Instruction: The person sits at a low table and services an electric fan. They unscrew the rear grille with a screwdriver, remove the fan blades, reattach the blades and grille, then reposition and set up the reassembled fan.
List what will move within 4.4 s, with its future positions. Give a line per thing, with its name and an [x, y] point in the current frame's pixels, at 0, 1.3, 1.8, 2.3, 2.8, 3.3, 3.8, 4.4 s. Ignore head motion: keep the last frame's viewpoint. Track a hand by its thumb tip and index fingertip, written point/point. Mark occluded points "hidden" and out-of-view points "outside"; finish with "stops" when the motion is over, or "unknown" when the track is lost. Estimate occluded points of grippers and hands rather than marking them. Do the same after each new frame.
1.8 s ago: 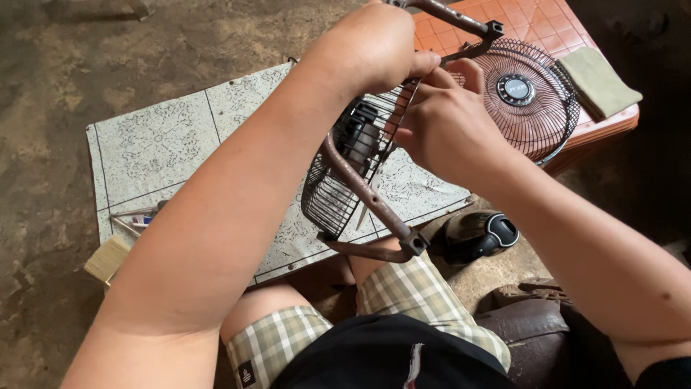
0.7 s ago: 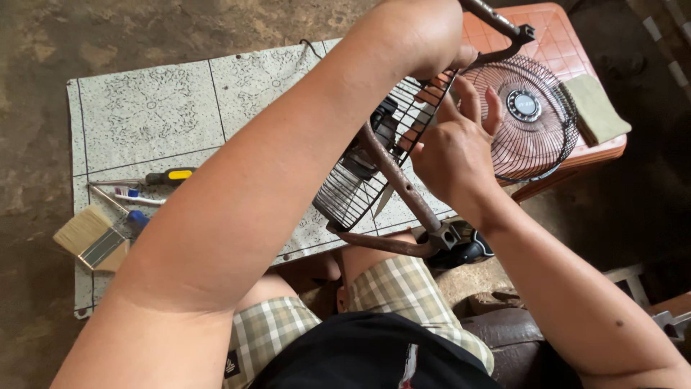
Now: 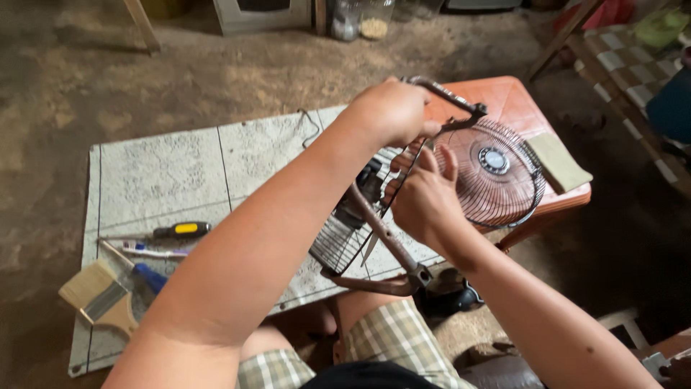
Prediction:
electric fan with wire grille and metal stand: [365, 200] [362, 179] [359, 186] [359, 187] [359, 186] [359, 184] [357, 185] [362, 182]
left hand: [438, 125]/[427, 95] [432, 111]/[416, 80] [428, 112]/[413, 86] [427, 112]/[414, 89] [428, 114]/[415, 86] [428, 114]/[415, 92] [426, 113]/[413, 88] [430, 111]/[408, 105]
right hand: [397, 191]/[394, 174] [398, 178]/[400, 166] [395, 181]/[396, 169] [401, 182]/[399, 177] [397, 179]/[395, 170] [393, 173]/[397, 165] stops

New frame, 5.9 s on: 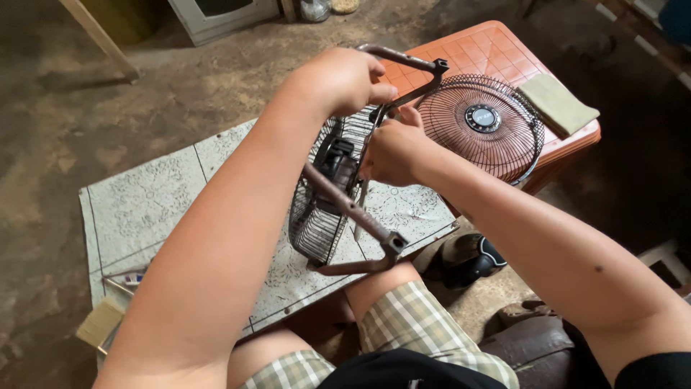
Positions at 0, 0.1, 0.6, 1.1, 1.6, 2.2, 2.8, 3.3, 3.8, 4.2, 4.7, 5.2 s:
electric fan with wire grille and metal stand: [340, 173] [338, 172] [334, 172] [334, 172] [335, 179] [335, 182] [335, 178] [334, 177] [330, 177] stops
left hand: [391, 95]/[379, 74] [389, 97]/[378, 79] [386, 95]/[379, 83] [380, 92]/[372, 76] [385, 102]/[377, 89] [390, 101]/[377, 78] [393, 98]/[375, 69] [391, 97]/[376, 75] [383, 97]/[374, 82] [376, 101]/[370, 78] [381, 107]/[376, 85] [381, 106]/[377, 88]
right hand: [369, 175]/[377, 175] [367, 175]/[376, 177] [366, 179]/[371, 179] [366, 170]/[372, 170] [370, 170]/[376, 173] [373, 172]/[370, 161] [372, 181]/[362, 149] [373, 180]/[356, 145] [369, 181]/[358, 154] [368, 184]/[360, 153] [369, 187]/[362, 155] [358, 185]/[357, 152]

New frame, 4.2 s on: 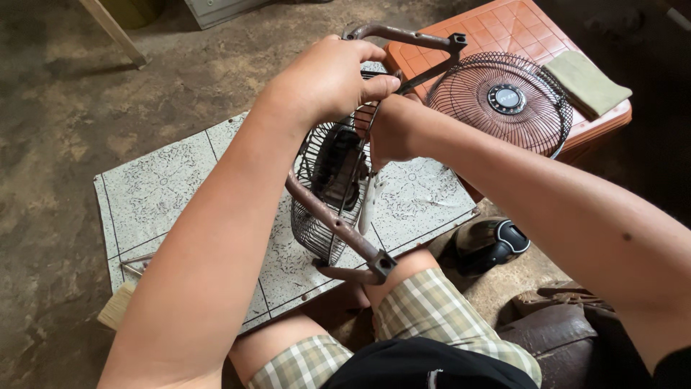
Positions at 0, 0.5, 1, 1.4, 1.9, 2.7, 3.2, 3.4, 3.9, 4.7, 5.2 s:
left hand: [394, 87]/[386, 63] [399, 93]/[393, 70] [399, 92]/[394, 73] [399, 92]/[393, 67] [400, 93]/[394, 66] [396, 95]/[390, 60] [394, 93]/[386, 55] [393, 94]/[385, 57] [384, 91]/[373, 49] [381, 96]/[369, 50] [376, 95]/[363, 50]
right hand: [381, 172]/[373, 141] [382, 175]/[376, 142] [371, 173]/[370, 140] [378, 170]/[375, 153] [378, 164]/[375, 152] [378, 171]/[377, 164] [380, 169]/[376, 168] [380, 169]/[377, 168] [376, 170]/[378, 148] [374, 167]/[368, 158] [373, 171]/[368, 159]

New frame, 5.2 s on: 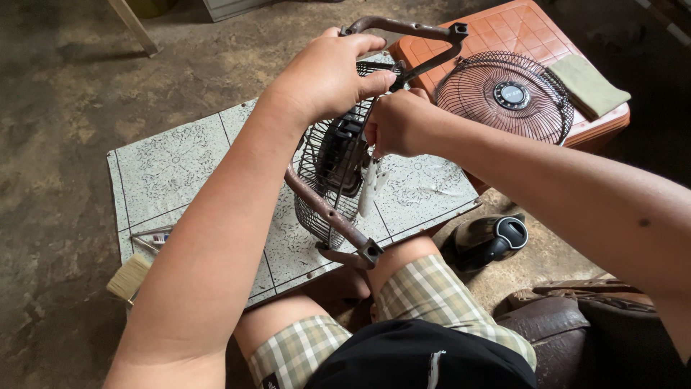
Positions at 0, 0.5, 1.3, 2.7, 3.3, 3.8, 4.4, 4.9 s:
blue-handled screwdriver: [147, 246] [147, 246] [147, 246] hidden [221, 287] [349, 285] [248, 272] hidden
left hand: [389, 82]/[377, 39] [393, 82]/[382, 38] [389, 81]/[378, 38] [371, 72]/[356, 80] [331, 74]/[315, 85] unknown
right hand: [380, 159]/[375, 148] [381, 161]/[380, 140] [375, 160]/[374, 145] [163, 298]/[162, 281] [251, 313]/[234, 304] [407, 282]/[386, 270] [272, 281]/[255, 272] [160, 232]/[155, 214]

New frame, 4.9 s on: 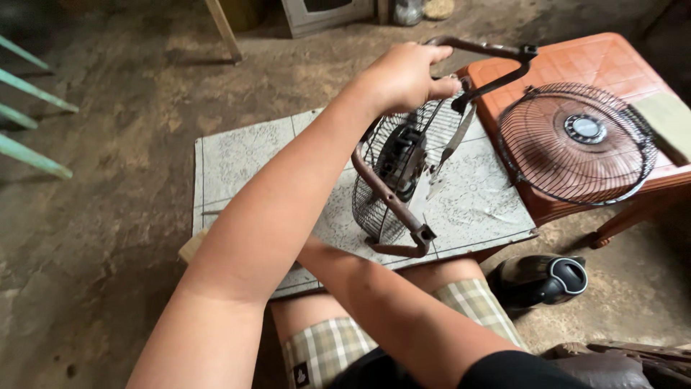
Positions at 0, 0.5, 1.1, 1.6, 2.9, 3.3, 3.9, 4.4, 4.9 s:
black and yellow screwdriver: [213, 213] [334, 173] [612, 82] [503, 93] [493, 93] [492, 93] [482, 89] [478, 97] [474, 108]
left hand: [455, 91]/[445, 48] [449, 91]/[439, 50] [455, 87]/[446, 42] [468, 88]/[455, 38] [474, 82]/[461, 32] [476, 81]/[459, 31] [476, 80]/[463, 30] [477, 82]/[462, 40] [472, 80]/[458, 43]
right hand: [230, 216]/[230, 200] [264, 248]/[265, 222] [678, 41]/[685, 18] [534, 45]/[548, 31] [513, 39]/[523, 27] [512, 38]/[522, 28] [498, 32]/[504, 30] [488, 73]/[488, 28] [482, 90]/[479, 42]

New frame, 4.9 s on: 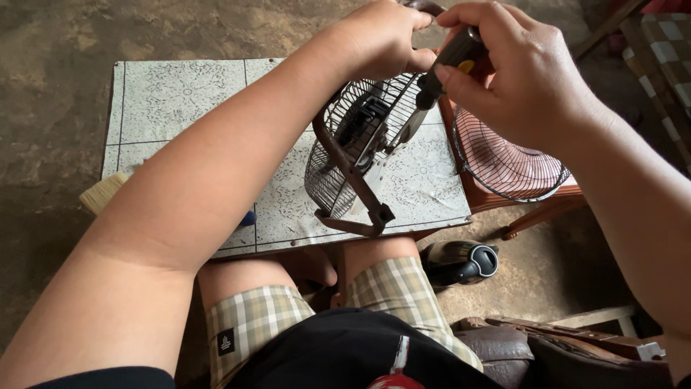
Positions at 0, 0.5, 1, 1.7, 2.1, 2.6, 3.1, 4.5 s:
black and yellow screwdriver: [434, 86] [436, 90] [441, 94] [439, 94] [437, 101] [550, 138] [488, 166] [531, 88]
left hand: [432, 64]/[425, 23] [428, 66]/[426, 5] [420, 60]/[411, 8] [427, 61]/[418, 1] [428, 60]/[416, 4] [420, 54]/[411, 6] [420, 54]/[441, 35] [453, 84]/[413, 47]
right hand: [443, 72]/[450, 18] [447, 76]/[460, 17] [444, 80]/[447, 51] [436, 103]/[440, 63] [434, 104]/[438, 67] [548, 82]/[550, 43] [461, 138]/[420, 98] [576, 68]/[593, 51]

